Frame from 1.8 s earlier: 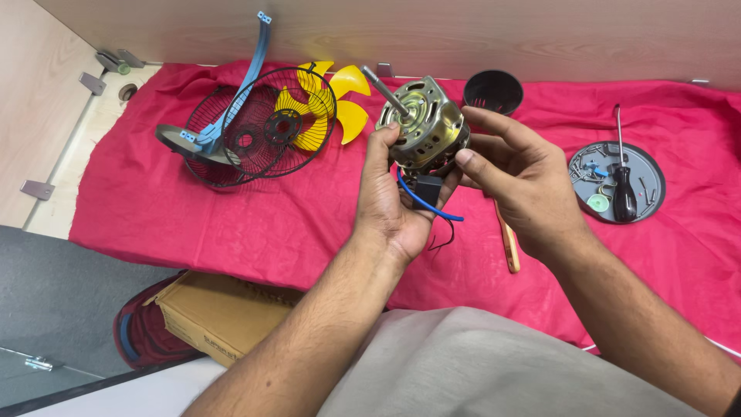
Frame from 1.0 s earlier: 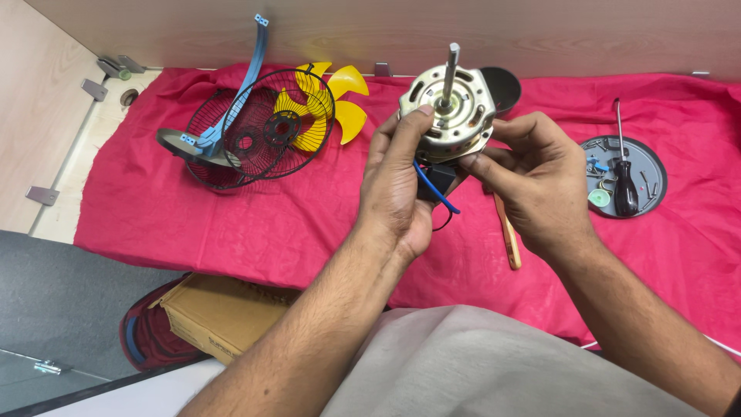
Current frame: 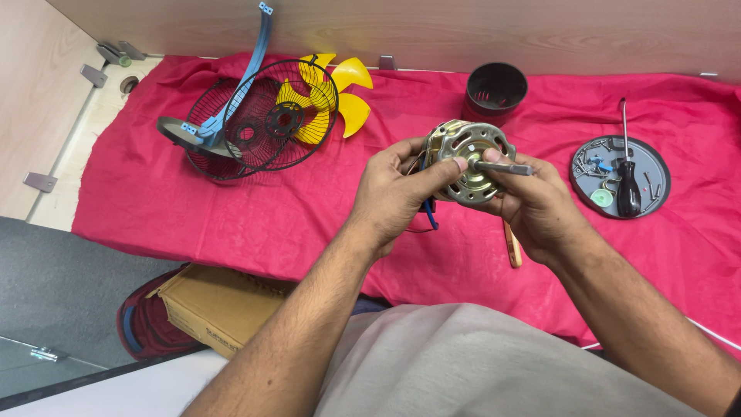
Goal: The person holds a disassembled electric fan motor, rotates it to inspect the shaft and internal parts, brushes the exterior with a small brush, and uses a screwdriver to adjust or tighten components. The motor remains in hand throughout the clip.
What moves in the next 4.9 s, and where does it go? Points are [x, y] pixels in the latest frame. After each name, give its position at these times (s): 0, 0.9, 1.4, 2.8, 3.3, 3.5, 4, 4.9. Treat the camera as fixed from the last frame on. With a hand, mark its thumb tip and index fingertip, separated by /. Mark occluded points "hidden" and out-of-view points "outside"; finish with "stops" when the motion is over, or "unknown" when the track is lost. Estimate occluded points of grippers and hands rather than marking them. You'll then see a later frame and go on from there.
metal fan motor with wires: [468, 162] [439, 157] [432, 147] [441, 190] [441, 205] [438, 205] [445, 203] [440, 213]
left hand: [458, 164]/[452, 141] [442, 178]/[421, 132] [447, 183]/[412, 121] [431, 214]/[457, 189] [432, 202]/[431, 201] [432, 197]/[435, 204] [431, 200]/[436, 198] [429, 211]/[432, 207]
right hand: [495, 156]/[468, 155] [482, 166]/[474, 153] [459, 182]/[456, 194] [463, 173]/[440, 175] [455, 187]/[433, 195] [454, 188]/[435, 196] [460, 188]/[440, 197] [453, 200]/[442, 203]

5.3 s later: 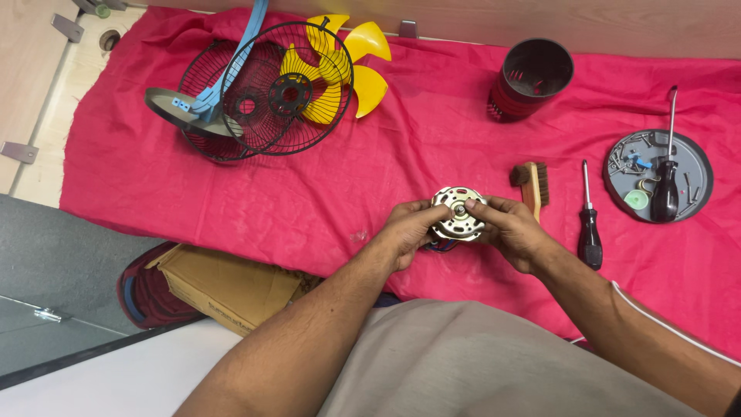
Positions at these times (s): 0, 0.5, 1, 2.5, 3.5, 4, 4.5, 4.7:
metal fan motor with wires: [457, 214] [469, 211] [464, 203] [521, 188] [549, 186] [566, 187] [554, 181] [551, 183]
left hand: [451, 209]/[453, 208] [459, 213]/[458, 197] [460, 240]/[459, 182] [518, 184]/[512, 142] [406, 177]/[396, 175] [369, 123]/[358, 124] [483, 192]/[483, 197] [483, 192]/[479, 204]
right hand: [473, 201]/[461, 201] [487, 202]/[469, 194] [482, 236]/[480, 178] [537, 200]/[520, 163] [591, 191]/[545, 182] [614, 189]/[550, 187] [596, 179]/[537, 179] [589, 182]/[536, 177]

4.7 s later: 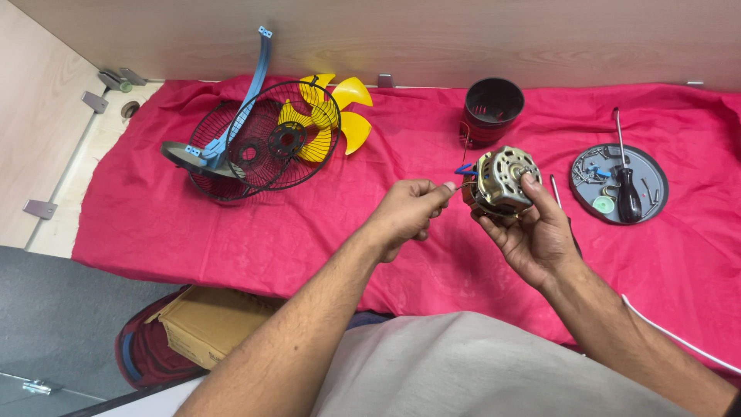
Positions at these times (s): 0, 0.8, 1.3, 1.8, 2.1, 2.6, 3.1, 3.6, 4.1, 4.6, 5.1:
metal fan motor with wires: [502, 183] [485, 176] [491, 177] [451, 211] [443, 228] [444, 229] [443, 215] [421, 227] [402, 213] [403, 200] [397, 187]
wooden-handled brush: [498, 197] [498, 197] [498, 197] [498, 197] [498, 197] [498, 197] [498, 197] [498, 197] [507, 202] [452, 181] [448, 188]
left hand: [448, 194]/[446, 206] [396, 191]/[400, 179] [380, 176]/[382, 175] [443, 200]/[443, 210] [435, 221]/[437, 229] [432, 224]/[403, 212] [438, 244]/[440, 189] [427, 245]/[418, 214] [406, 216]/[399, 207] [406, 202]/[397, 194] [401, 186]/[399, 183]
right hand: [530, 176]/[492, 182] [502, 173]/[478, 175] [508, 176]/[485, 178] [464, 204]/[449, 211] [455, 222]/[441, 229] [453, 228]/[445, 229] [450, 248]/[447, 188] [463, 235]/[484, 197] [511, 226]/[510, 223] [469, 209]/[472, 186] [471, 211]/[461, 177]

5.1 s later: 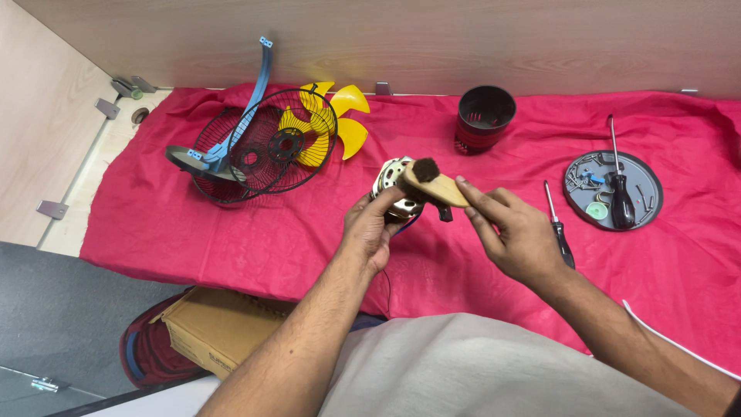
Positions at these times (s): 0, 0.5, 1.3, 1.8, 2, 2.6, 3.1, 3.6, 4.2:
metal fan motor with wires: [397, 190] [407, 191] [421, 198] [420, 197] [409, 194] [393, 184] [415, 206] [439, 220] [443, 224]
wooden-handled brush: [440, 189] [470, 175] [443, 192] [451, 188] [493, 173] [505, 215] [532, 205] stops
left hand: [401, 189]/[400, 186] [419, 209]/[398, 179] [417, 228]/[420, 174] [417, 230]/[417, 174] [409, 224]/[403, 167] [391, 196]/[382, 169] [410, 207]/[411, 197] [435, 210]/[440, 210] [437, 217]/[437, 216]
right hand: [469, 214]/[459, 180] [496, 190]/[488, 170] [478, 200]/[462, 181] [484, 198]/[470, 180] [518, 192]/[505, 174] [515, 233]/[506, 238] [475, 193]/[462, 195] [465, 216]/[453, 222] [588, 207]/[582, 194]

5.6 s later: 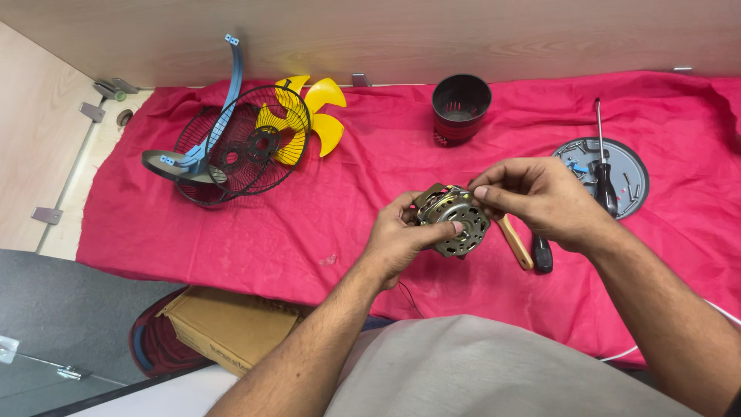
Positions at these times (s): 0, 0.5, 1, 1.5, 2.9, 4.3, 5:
metal fan motor with wires: [449, 220] [443, 231] [447, 244] [467, 245] [452, 229] [445, 188] [447, 181]
small metal screw: [469, 192] [463, 213] [465, 222] [491, 229] [476, 213] [477, 189] [480, 191]
left hand: [456, 227]/[442, 197] [450, 243]/[435, 207] [449, 257]/[444, 218] [468, 262]/[466, 222] [455, 245]/[450, 207] [449, 221]/[439, 157] [444, 217]/[439, 153]
right hand: [483, 191]/[472, 190] [474, 216]/[470, 208] [474, 227]/[472, 225] [501, 236]/[493, 230] [478, 217]/[486, 213] [482, 196]/[489, 192] [485, 194]/[486, 190]

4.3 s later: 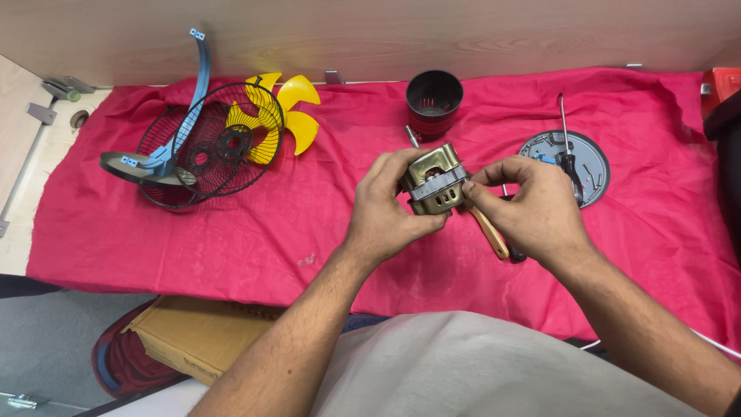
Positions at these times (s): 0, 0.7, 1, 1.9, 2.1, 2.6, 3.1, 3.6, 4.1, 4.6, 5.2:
metal fan motor with wires: [435, 181] [437, 174] [427, 187] [478, 201] [487, 193] [510, 162] [541, 128] [527, 121] [528, 116] [526, 121] [508, 117]
left hand: [440, 214]/[428, 150] [434, 209]/[429, 147] [443, 208]/[417, 165] [479, 217]/[469, 168] [467, 221]/[453, 153] [511, 171]/[484, 133] [538, 178]/[496, 115] [526, 167]/[488, 108] [519, 154]/[494, 111] [508, 151]/[495, 116] [502, 143]/[474, 103]
right hand: [471, 188]/[476, 185] [474, 186]/[474, 183] [471, 187]/[479, 151] [492, 200]/[477, 174] [484, 211]/[494, 160] [479, 196]/[541, 133] [490, 168]/[589, 110] [485, 156]/[572, 99] [483, 151]/[564, 92] [482, 154]/[557, 98] [479, 152]/[543, 95]

